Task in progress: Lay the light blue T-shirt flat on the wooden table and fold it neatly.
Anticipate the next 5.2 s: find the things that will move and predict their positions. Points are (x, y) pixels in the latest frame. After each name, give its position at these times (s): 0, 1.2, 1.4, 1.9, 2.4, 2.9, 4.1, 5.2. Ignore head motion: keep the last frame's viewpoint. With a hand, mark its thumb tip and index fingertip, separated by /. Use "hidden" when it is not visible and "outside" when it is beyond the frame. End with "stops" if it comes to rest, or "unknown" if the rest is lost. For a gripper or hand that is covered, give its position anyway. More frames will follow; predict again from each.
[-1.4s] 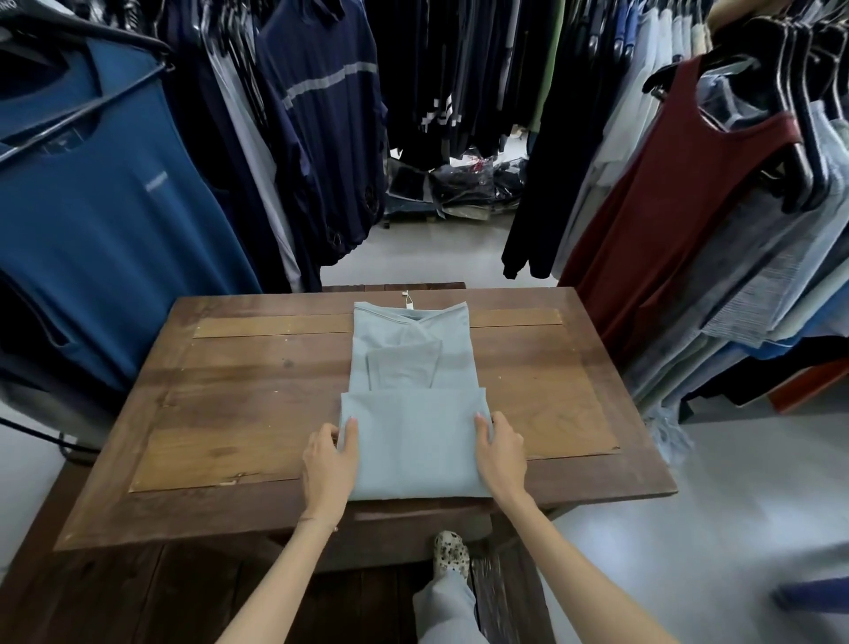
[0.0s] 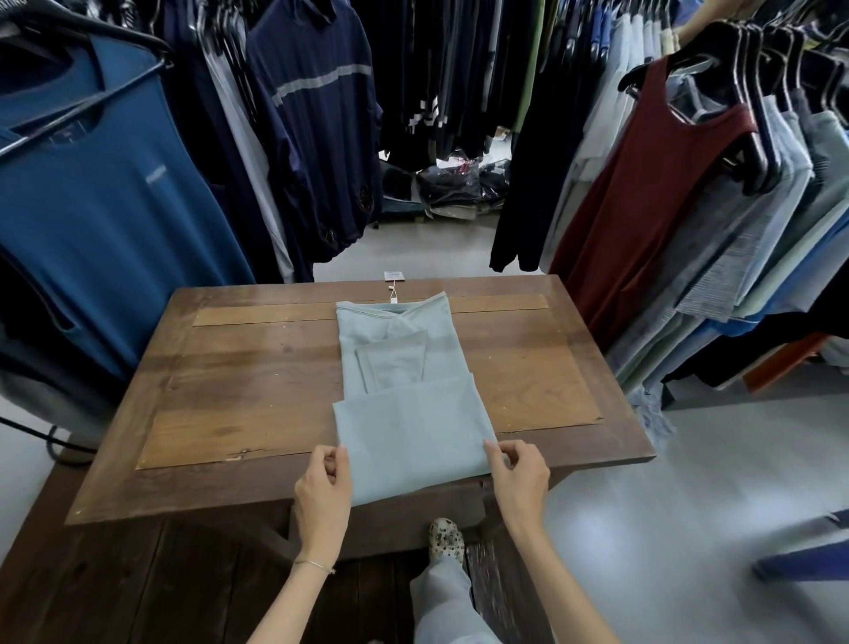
light blue FOCUS T-shirt: (409, 396) (408, 394) (410, 390) (410, 390) (410, 390) (407, 389) (407, 379) (420, 391)
left hand: (340, 448)/(343, 464) (336, 406)/(337, 409) (389, 419)/(394, 401) (358, 422)/(345, 391) (435, 500)/(416, 424) (356, 469)/(393, 424) (354, 349)/(341, 333) (350, 393)/(346, 386)
right hand: (492, 441)/(493, 452) (482, 412)/(489, 418) (444, 404)/(440, 390) (440, 415)/(445, 379) (424, 506)/(431, 423) (498, 491)/(477, 450) (457, 349)/(465, 346) (495, 379)/(497, 388)

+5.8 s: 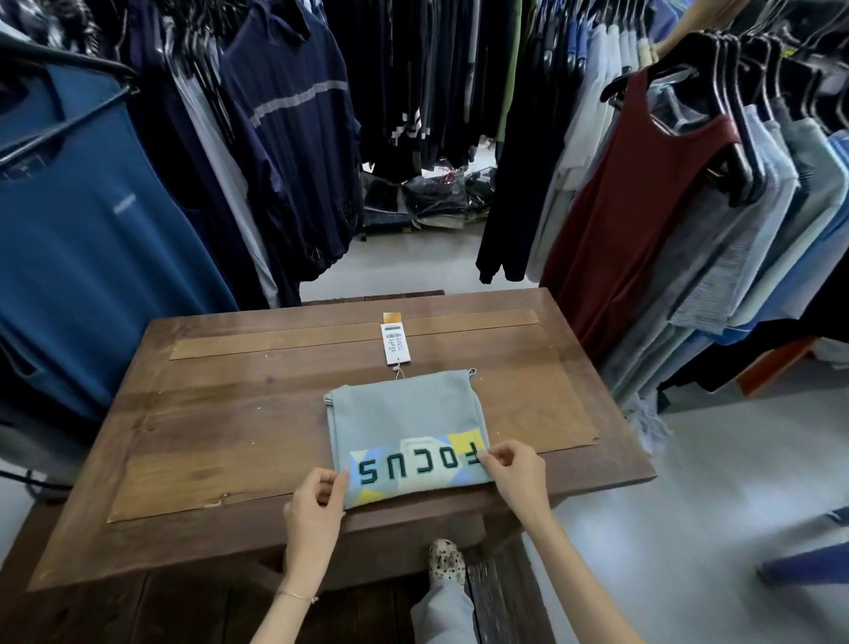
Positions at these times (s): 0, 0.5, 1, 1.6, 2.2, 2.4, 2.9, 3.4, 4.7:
left hand: (345, 473)/(344, 489) (475, 436)/(460, 452) (476, 426)/(463, 434) (477, 389)/(463, 393) (466, 399)/(463, 402) (438, 391)/(442, 392) (325, 394)/(328, 398) (335, 393)/(334, 398) (354, 432)/(337, 436)
right hand: (479, 452)/(486, 459) (492, 462)/(489, 469) (491, 457)/(490, 470) (488, 390)/(483, 380) (495, 388)/(478, 379) (459, 392)/(452, 377) (450, 410)/(449, 381) (452, 411)/(449, 380) (456, 427)/(477, 427)

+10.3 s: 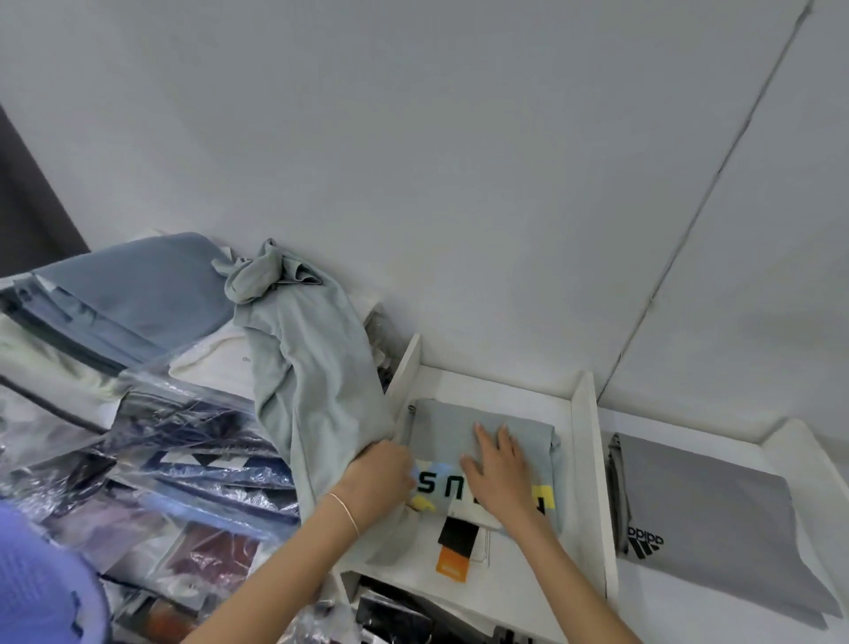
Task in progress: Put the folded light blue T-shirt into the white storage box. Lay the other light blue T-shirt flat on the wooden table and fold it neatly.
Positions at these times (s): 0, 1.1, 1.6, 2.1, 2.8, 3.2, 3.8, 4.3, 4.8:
second light blue T-shirt: (316, 378) (329, 391) (346, 393) (257, 334) hidden hidden hidden hidden hidden
left hand: (413, 461)/(402, 457) (226, 315)/(299, 336) (289, 270)/(314, 269) (158, 226)/(164, 183) unknown
right hand: (463, 448)/(480, 424) (290, 318)/(269, 343) (351, 268)/(310, 290) (228, 230)/(225, 194) unknown

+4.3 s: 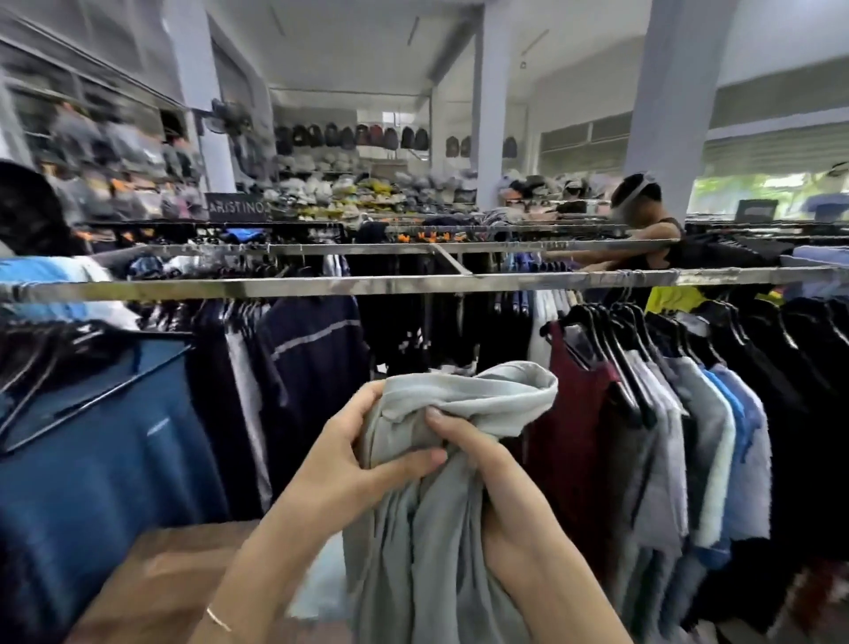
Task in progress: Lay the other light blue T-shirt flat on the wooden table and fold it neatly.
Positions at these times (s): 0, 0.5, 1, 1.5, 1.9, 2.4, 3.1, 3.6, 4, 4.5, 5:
second light blue T-shirt: (424, 518) (155, 551) (240, 498) (296, 480) (297, 501) outside outside outside outside outside outside
left hand: (445, 458)/(429, 393) (146, 487)/(165, 413) (154, 454)/(175, 408) (144, 381)/(163, 392) (128, 394)/(138, 391) (197, 579)/(199, 587) (297, 607)/(287, 586) outside/(222, 628) outside outside outside
right hand: (425, 422)/(393, 419) (280, 413)/(278, 411) (376, 390)/(384, 416) (416, 385)/(420, 400) (446, 384)/(462, 410) (464, 540)/(465, 554) (362, 595)/(381, 576) (436, 616)/(446, 587) outside/(493, 643) outside outside

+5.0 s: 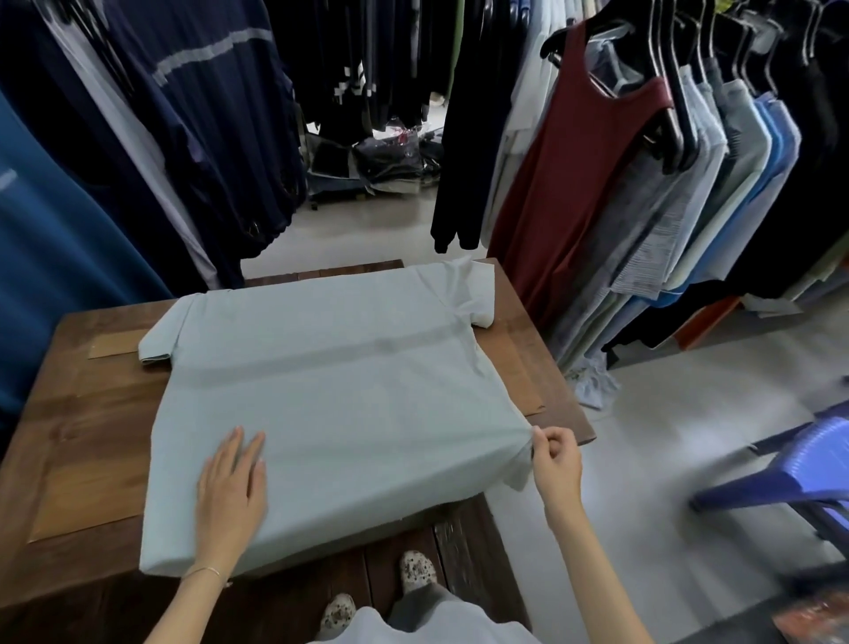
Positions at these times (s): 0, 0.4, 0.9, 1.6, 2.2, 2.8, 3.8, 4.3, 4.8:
second light blue T-shirt: (332, 405) (332, 409) (341, 413) (341, 399) (336, 414) (336, 386) (359, 375) (349, 405) (340, 383)
left hand: (258, 457)/(252, 433) (174, 484)/(155, 496) (160, 493)/(150, 523) (160, 469)/(156, 485) (212, 448)/(208, 421) (341, 350)/(343, 345) (342, 319)/(334, 301) (137, 393)/(101, 388) (95, 342)/(102, 355)
right hand: (538, 428)/(536, 437) (496, 431)/(510, 440) (516, 411)/(518, 422) (498, 379)/(504, 392) (478, 391)/(487, 373) (492, 296)/(499, 282) (422, 308)/(428, 294) (431, 307)/(437, 288) (431, 311)/(433, 287)

